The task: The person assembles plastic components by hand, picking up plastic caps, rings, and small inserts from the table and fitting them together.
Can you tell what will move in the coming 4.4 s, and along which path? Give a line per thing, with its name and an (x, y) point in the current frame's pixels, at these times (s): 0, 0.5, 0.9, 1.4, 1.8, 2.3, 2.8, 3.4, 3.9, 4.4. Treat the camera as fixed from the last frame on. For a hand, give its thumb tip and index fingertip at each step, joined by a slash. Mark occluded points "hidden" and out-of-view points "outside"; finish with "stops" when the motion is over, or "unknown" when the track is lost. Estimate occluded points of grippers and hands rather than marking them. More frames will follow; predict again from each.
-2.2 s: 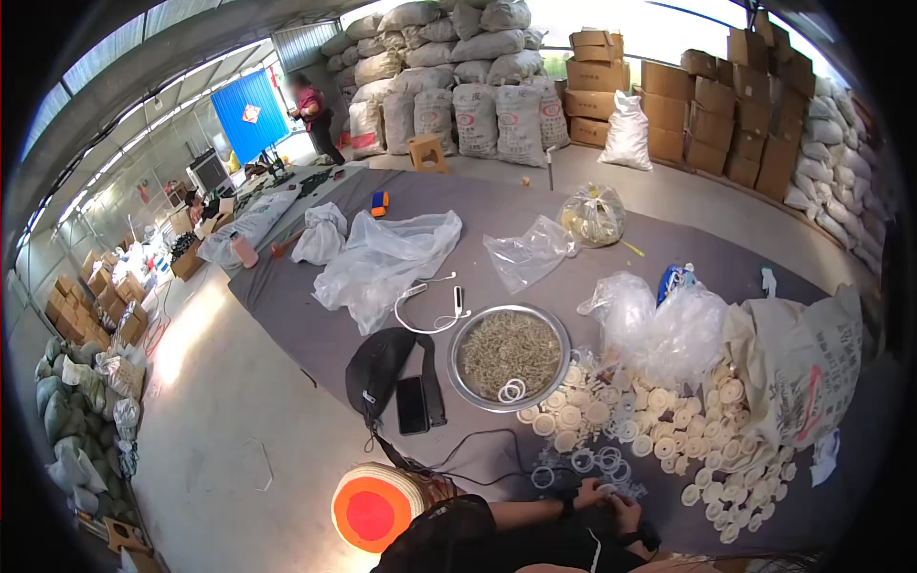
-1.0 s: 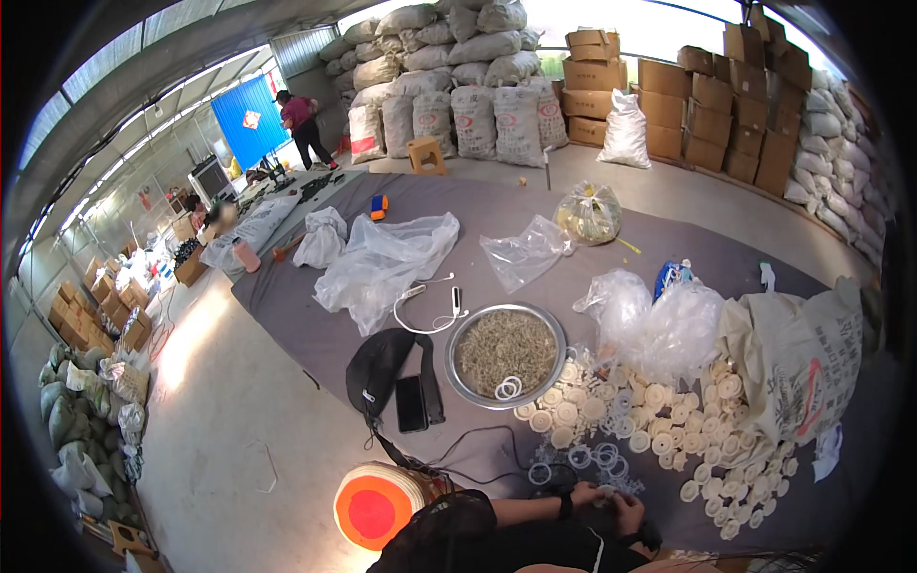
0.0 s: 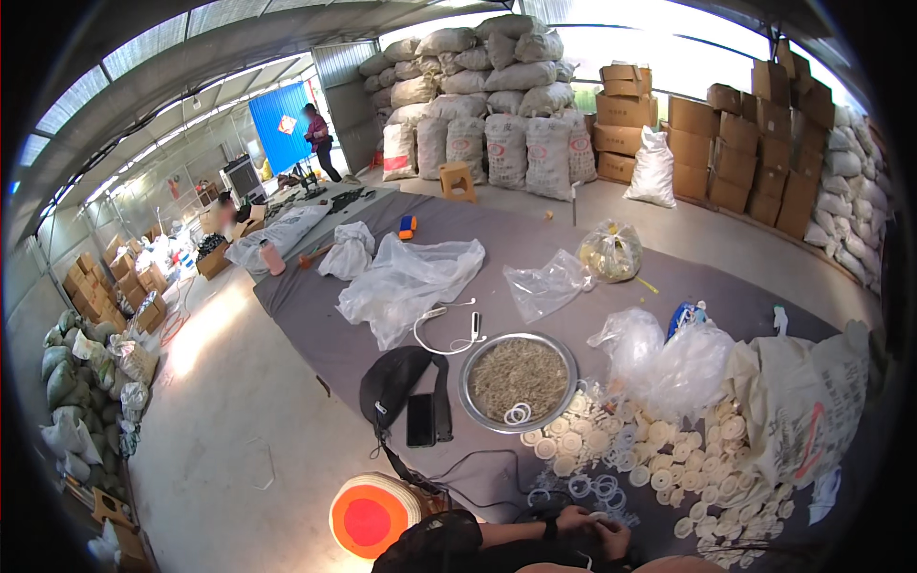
cream plastic cap: (596, 517) (594, 519) (595, 515) (602, 523) (644, 546) (638, 545) (640, 533) (625, 525) stops
left hand: (596, 519)/(594, 520) (593, 523)/(590, 520) (590, 521)/(590, 515) (595, 530)/(599, 516) (596, 504)/(598, 501) (627, 515)/(630, 511) (643, 519)/(642, 516) (628, 514)/(630, 511) (618, 514)/(622, 513) (614, 530)/(630, 517)
right hand: (595, 524)/(596, 523) (595, 527)/(598, 525) (594, 521)/(593, 517) (604, 528)/(606, 524) (644, 547)/(645, 543) (642, 544)/(644, 543) (642, 541)/(651, 529) (631, 534)/(638, 520) stops

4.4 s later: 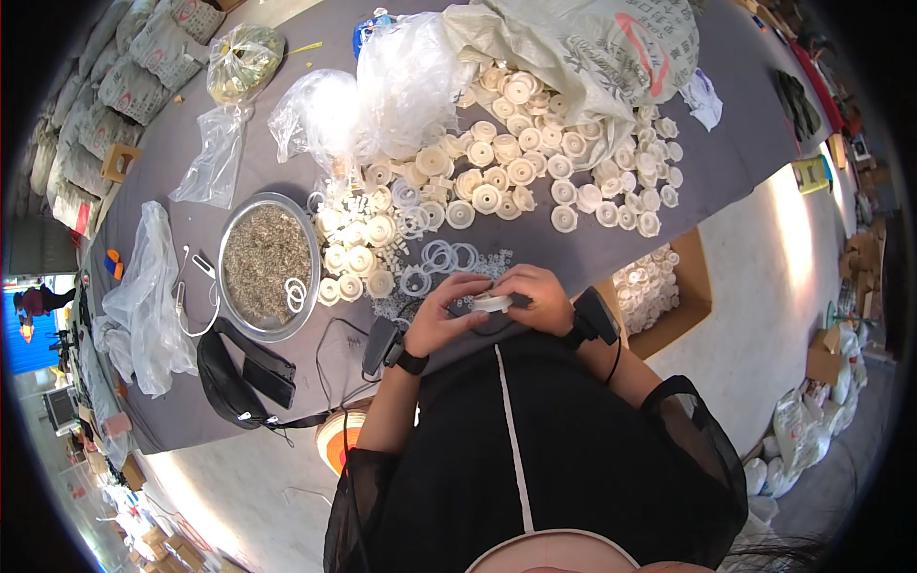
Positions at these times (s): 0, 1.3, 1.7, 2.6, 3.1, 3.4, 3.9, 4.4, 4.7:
cream plastic cap: (491, 302) (448, 285) hidden hidden hidden hidden hidden hidden hidden
small white plastic insert: hidden hidden hidden (518, 270) (523, 255) (522, 251) (509, 275) (491, 282) (477, 287)
left hand: (486, 319)/(488, 289) (435, 281)/(434, 278) (418, 250)/(418, 240) (516, 275)/(514, 267) (453, 256)/(451, 244) (427, 256)/(420, 245) (428, 294)/(422, 289) (452, 291)/(453, 278) (469, 295)/(468, 285)
right hand: (507, 306)/(499, 294) (501, 306)/(514, 312) (516, 304)/(525, 310) (526, 271)/(517, 269) (525, 258)/(520, 257) (524, 254)/(520, 249) (515, 272)/(510, 270) (498, 282)/(492, 279) (492, 282)/(485, 279)

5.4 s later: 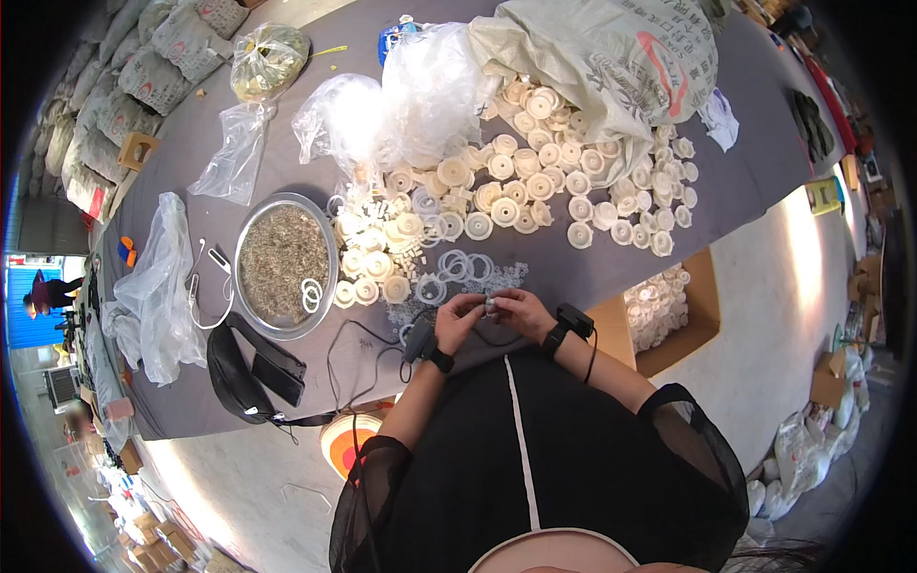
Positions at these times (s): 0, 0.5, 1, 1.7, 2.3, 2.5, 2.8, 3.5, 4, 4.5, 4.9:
cream plastic cap: (504, 212) (504, 212) (504, 212) (504, 212) (504, 212) (504, 212) (504, 212) (504, 212) (504, 212) (516, 241) (504, 264)
small white plastic insert: (490, 304) (486, 301) (497, 293) (490, 300) (492, 297) (484, 304) (495, 298) (534, 273) (549, 264) (533, 262) hidden
left hand: (482, 309)/(483, 298) (471, 300)/(473, 296) (466, 298)/(465, 293) (474, 297)/(479, 311) (465, 297)/(464, 293) (477, 303)/(477, 294) (487, 299)/(488, 294) (522, 272)/(525, 270) (523, 242)/(518, 233) (506, 241)/(498, 239) (497, 272)/(489, 271)
right hand: (500, 300)/(493, 296) (492, 303)/(486, 297) (497, 296)/(493, 291) (497, 302)/(494, 295) (497, 300)/(491, 296) (494, 304)/(487, 296) (506, 297)/(498, 290) (544, 271)/(537, 266) (556, 263)/(548, 260) (541, 264)/(536, 256) (512, 274)/(508, 267)

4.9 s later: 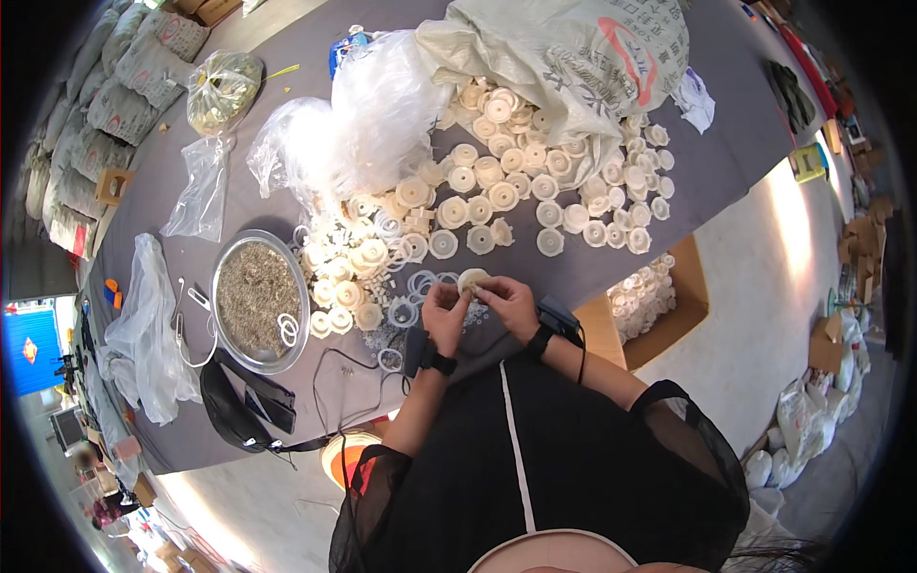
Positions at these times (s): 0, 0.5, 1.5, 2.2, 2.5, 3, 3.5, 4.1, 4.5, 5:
cream plastic cap: (473, 282) (460, 294) (481, 300) (453, 333) (436, 354) (477, 359) (440, 370) (413, 377) stops
left hand: (466, 291)/(458, 290) (454, 306)/(446, 304) (456, 331)/(451, 330) (440, 339)/(445, 331) (425, 351)/(431, 339) (460, 358)/(464, 346) (427, 378)/(431, 366) (389, 392)/(402, 387) (404, 388)/(415, 384) (395, 383)/(408, 380)
right hand: (481, 293)/(477, 286) (465, 306)/(464, 292) (484, 303)/(483, 295) (451, 338)/(453, 324) (431, 361)/(426, 345) (471, 369)/(467, 356) (438, 386)/(438, 373) (412, 390)/(412, 377) (419, 388)/(419, 370) (409, 395)/(413, 377)

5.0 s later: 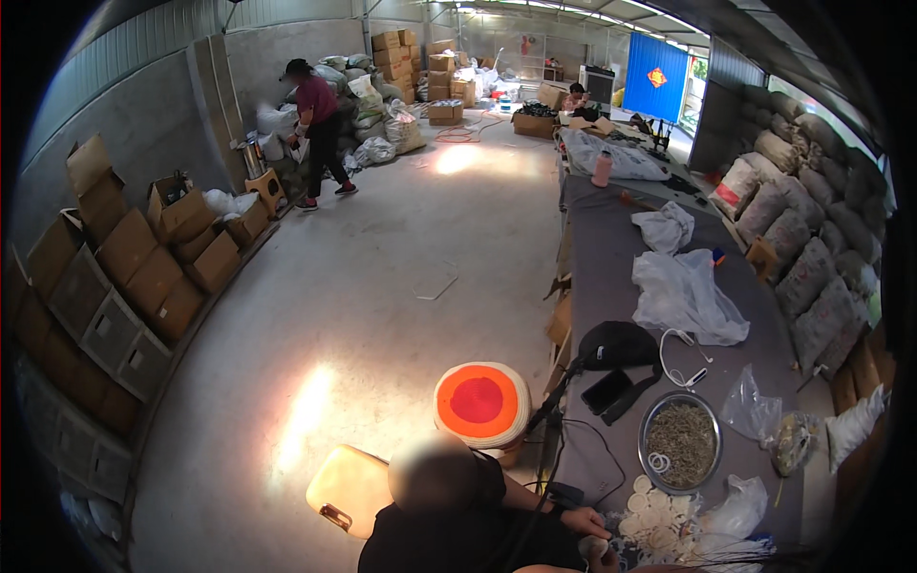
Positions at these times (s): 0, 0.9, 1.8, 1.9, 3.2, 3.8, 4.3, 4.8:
cream plastic cap: (593, 547) (598, 544) outside outside hidden (624, 548) stops
translucent plastic ring: hidden hidden hidden hidden hidden (601, 541) (579, 523) (564, 526)
left hand: (606, 536)/(594, 540) (600, 540)/(599, 539) outside outside (625, 563)/(631, 561) (587, 549)/(587, 546) (579, 537)/(573, 534) (564, 536)/(560, 533)
right hand: (598, 545)/(594, 545) (609, 515)/(611, 515) outside outside outside outside (586, 570)/(591, 568) (632, 553)/(639, 547)

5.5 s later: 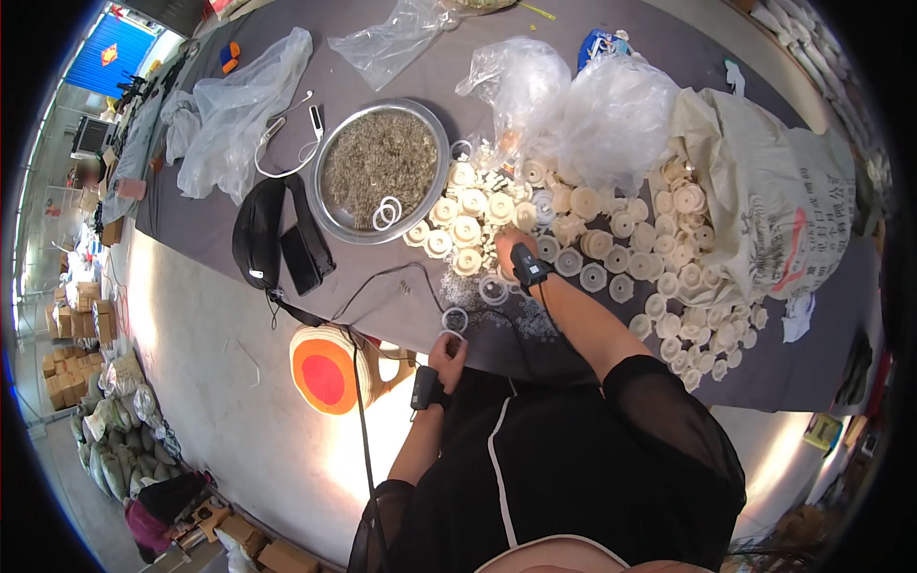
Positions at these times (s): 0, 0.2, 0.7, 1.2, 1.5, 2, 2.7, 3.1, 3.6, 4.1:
translucent plastic ring: (451, 341) (451, 339) (500, 311) hidden hidden hidden hidden hidden hidden hidden
small white plastic insert: hidden (504, 243) (521, 318) (579, 325) (587, 328) (602, 334) (593, 332) (611, 328) (586, 323) (589, 329)
cream plastic cap: (593, 276) (593, 276) (593, 276) (593, 276) (593, 276) (588, 281) (572, 295) stops
left hand: (465, 342)/(460, 346) (466, 345)/(460, 347) (491, 320)/(490, 313) (552, 300)/(553, 288) (560, 285)/(563, 271) (582, 284)/(585, 265) (581, 283)/(585, 271) (591, 304)/(595, 293) (576, 325)/(582, 315) (583, 324)/(587, 313)
right hand: (502, 245)/(505, 241) (502, 246)/(505, 244) (528, 313)/(522, 314) (586, 327)/(582, 321) unknown

